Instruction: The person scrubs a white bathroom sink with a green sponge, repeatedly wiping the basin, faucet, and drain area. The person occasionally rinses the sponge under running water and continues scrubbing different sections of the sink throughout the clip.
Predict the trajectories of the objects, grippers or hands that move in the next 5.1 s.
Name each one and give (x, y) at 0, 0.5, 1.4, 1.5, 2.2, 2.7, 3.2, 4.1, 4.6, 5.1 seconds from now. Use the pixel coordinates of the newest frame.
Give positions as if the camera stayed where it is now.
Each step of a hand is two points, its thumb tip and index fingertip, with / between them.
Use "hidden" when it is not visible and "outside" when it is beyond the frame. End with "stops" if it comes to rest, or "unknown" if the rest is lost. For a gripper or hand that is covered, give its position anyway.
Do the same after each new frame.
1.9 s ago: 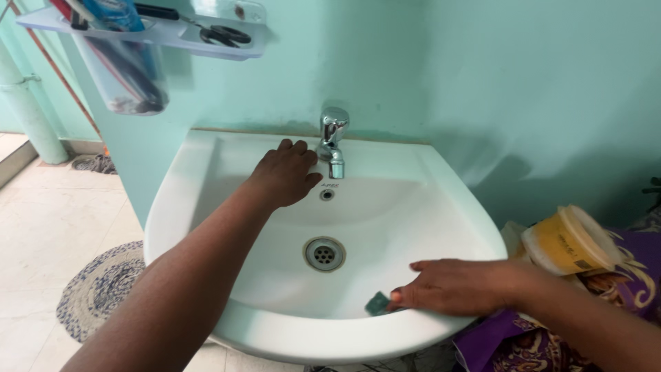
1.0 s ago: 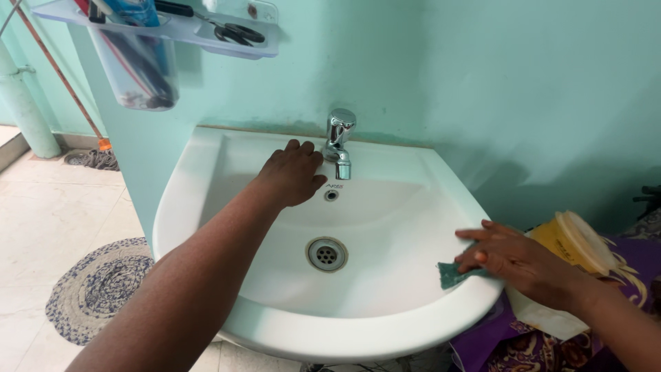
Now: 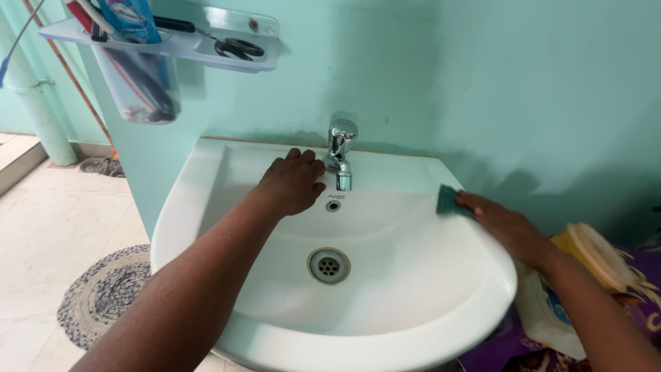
green scouring sponge: (449, 202) (449, 300) (388, 332) (346, 333) (319, 255) (376, 311) (394, 237) (265, 283) (221, 197) (317, 327)
left hand: (321, 189)/(318, 173) (320, 190)/(317, 172) (319, 192)/(320, 171) (318, 192)/(319, 172) (320, 193)/(321, 172) (318, 189)/(317, 170) (319, 191)/(320, 171) (314, 176)/(314, 176) (320, 172)/(312, 175) (328, 164)/(306, 179)
right hand: (477, 206)/(459, 196) (488, 300)/(459, 290) (405, 341)/(392, 333) (376, 327)/(360, 334) (321, 281)/(325, 265) (393, 318)/(394, 315) (418, 252)/(399, 237) (295, 311)/(255, 278) (247, 262)/(233, 223) (354, 320)/(304, 331)

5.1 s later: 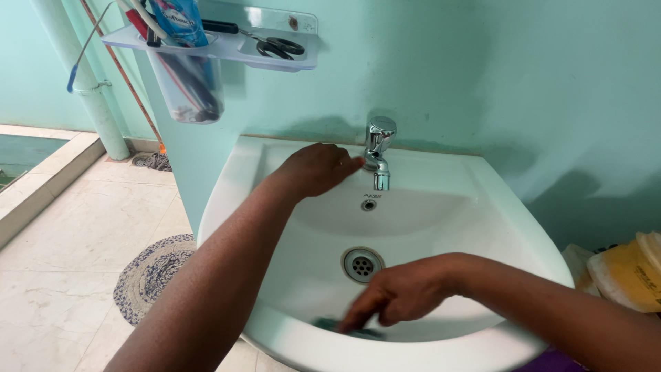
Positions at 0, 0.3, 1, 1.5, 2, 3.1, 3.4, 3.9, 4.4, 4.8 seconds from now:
green scouring sponge: (346, 329) (316, 280) (423, 307) (351, 310) (349, 315) (368, 224) (371, 201) (385, 195) (342, 170) (375, 187)
left hand: (361, 163)/(338, 179) (352, 188)/(335, 195) (336, 207)/(326, 214) (364, 295)/(366, 289) (378, 317)/(370, 300) (370, 209)/(369, 196) (362, 186)/(360, 183) (378, 211)/(372, 188) (346, 205)/(330, 170) (369, 212)/(361, 177)
right hand: (385, 325)/(333, 332) (365, 289)/(309, 282) (432, 302)/(437, 301) (407, 228)/(393, 225) (393, 244)/(384, 238) (384, 201)/(382, 207) (387, 178)/(389, 177) (400, 179)/(397, 177) (406, 185)/(400, 175) (403, 193)/(401, 174)

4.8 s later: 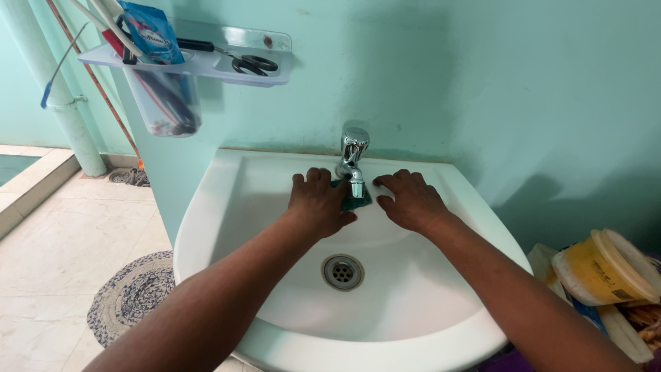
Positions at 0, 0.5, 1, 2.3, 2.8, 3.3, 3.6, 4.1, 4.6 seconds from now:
green scouring sponge: (354, 196) (336, 174) (322, 178) (245, 188) (266, 167) (245, 171) (308, 172) (311, 178) (324, 182)
left hand: (349, 220)/(341, 187) (339, 212)/(329, 160) (333, 216)/(313, 172) (309, 228)/(277, 164) (314, 220)/(304, 156) (301, 214)/(274, 158) (352, 231)/(332, 168) (350, 238)/(337, 172) (324, 200)/(317, 168)
right hand: (381, 201)/(378, 183) (383, 206)/(380, 183) (384, 209)/(379, 183) (381, 222)/(365, 178) (380, 223)/(367, 180) (378, 225)/(364, 181) (378, 224)/(365, 181) (377, 227)/(366, 183) (366, 220)/(367, 210)

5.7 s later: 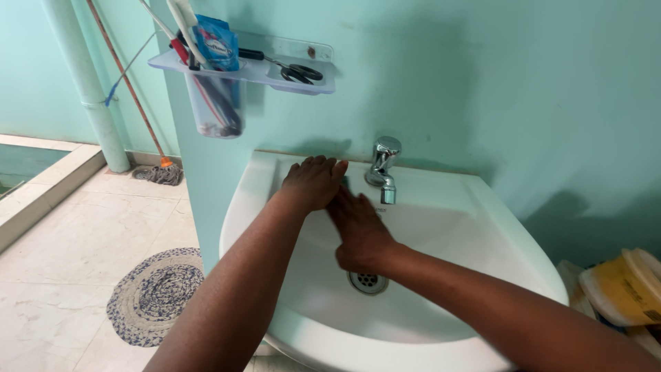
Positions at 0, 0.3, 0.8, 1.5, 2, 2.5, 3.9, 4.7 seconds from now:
green scouring sponge: (344, 184) (401, 192) (402, 174) (435, 201) (385, 202) (374, 216) (357, 255) (428, 240)
left hand: (342, 166)/(333, 164) (347, 178)/(338, 173) (350, 188)/(342, 171) (353, 191)/(343, 171) (353, 192)/(344, 173) (352, 191)/(346, 172) stops
right hand: (349, 247)/(324, 198) (407, 246)/(396, 195) (404, 232)/(396, 182) (439, 252)/(429, 204) (409, 240)/(377, 208) (403, 250)/(376, 228) (372, 286)/(355, 280) (443, 263)/(422, 256)

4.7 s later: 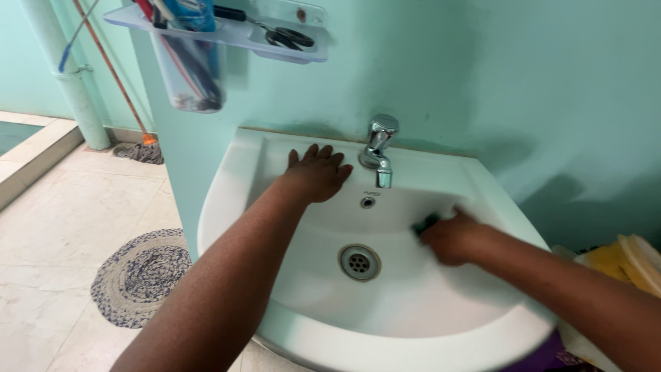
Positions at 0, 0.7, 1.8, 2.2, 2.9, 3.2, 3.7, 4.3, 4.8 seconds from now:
green scouring sponge: (427, 225) (423, 190) (463, 155) (450, 178) (445, 160) (457, 180) (394, 159) (433, 188) (414, 155)
right hand: (443, 250)/(420, 241) (445, 223)/(419, 184) (452, 220)/(457, 157) (428, 230)/(438, 174) (449, 208)/(431, 159) (458, 230)/(440, 178) (415, 211)/(389, 162) (450, 228)/(428, 175) (429, 206)/(403, 158)

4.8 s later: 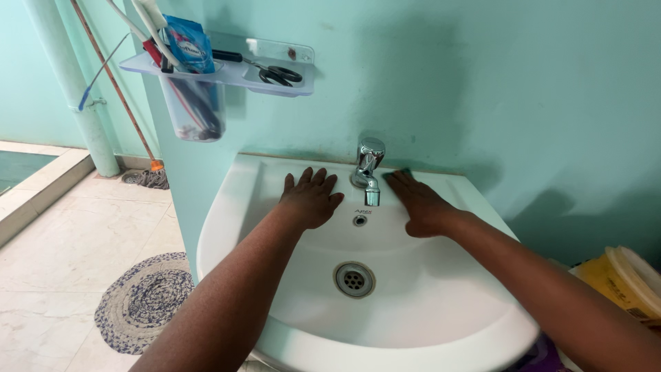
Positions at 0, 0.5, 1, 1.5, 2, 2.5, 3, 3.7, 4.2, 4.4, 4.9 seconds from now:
green scouring sponge: (400, 174) (390, 202) (438, 181) (444, 183) (452, 174) (385, 182) (382, 207) (335, 183) (299, 171) (300, 185) (291, 175)
left hand: (339, 195)/(332, 174) (339, 196)/(331, 176) (339, 196)/(330, 175) (338, 196)/(330, 174) (340, 193)/(331, 173) (340, 197)/(332, 172) (346, 208)/(357, 182) (340, 217)/(324, 170) (334, 218)/(295, 163) (328, 235)/(299, 177) (309, 234)/(288, 168)
right hand: (416, 221)/(390, 177) (407, 246)/(385, 192) (448, 226)/(427, 179) (447, 231)/(437, 181) (438, 218)/(451, 174) (375, 243)/(378, 182) (390, 227)/(373, 181) (376, 202)/(376, 178) (372, 207)/(378, 176) (371, 208)/(379, 176) (369, 213)/(378, 176)

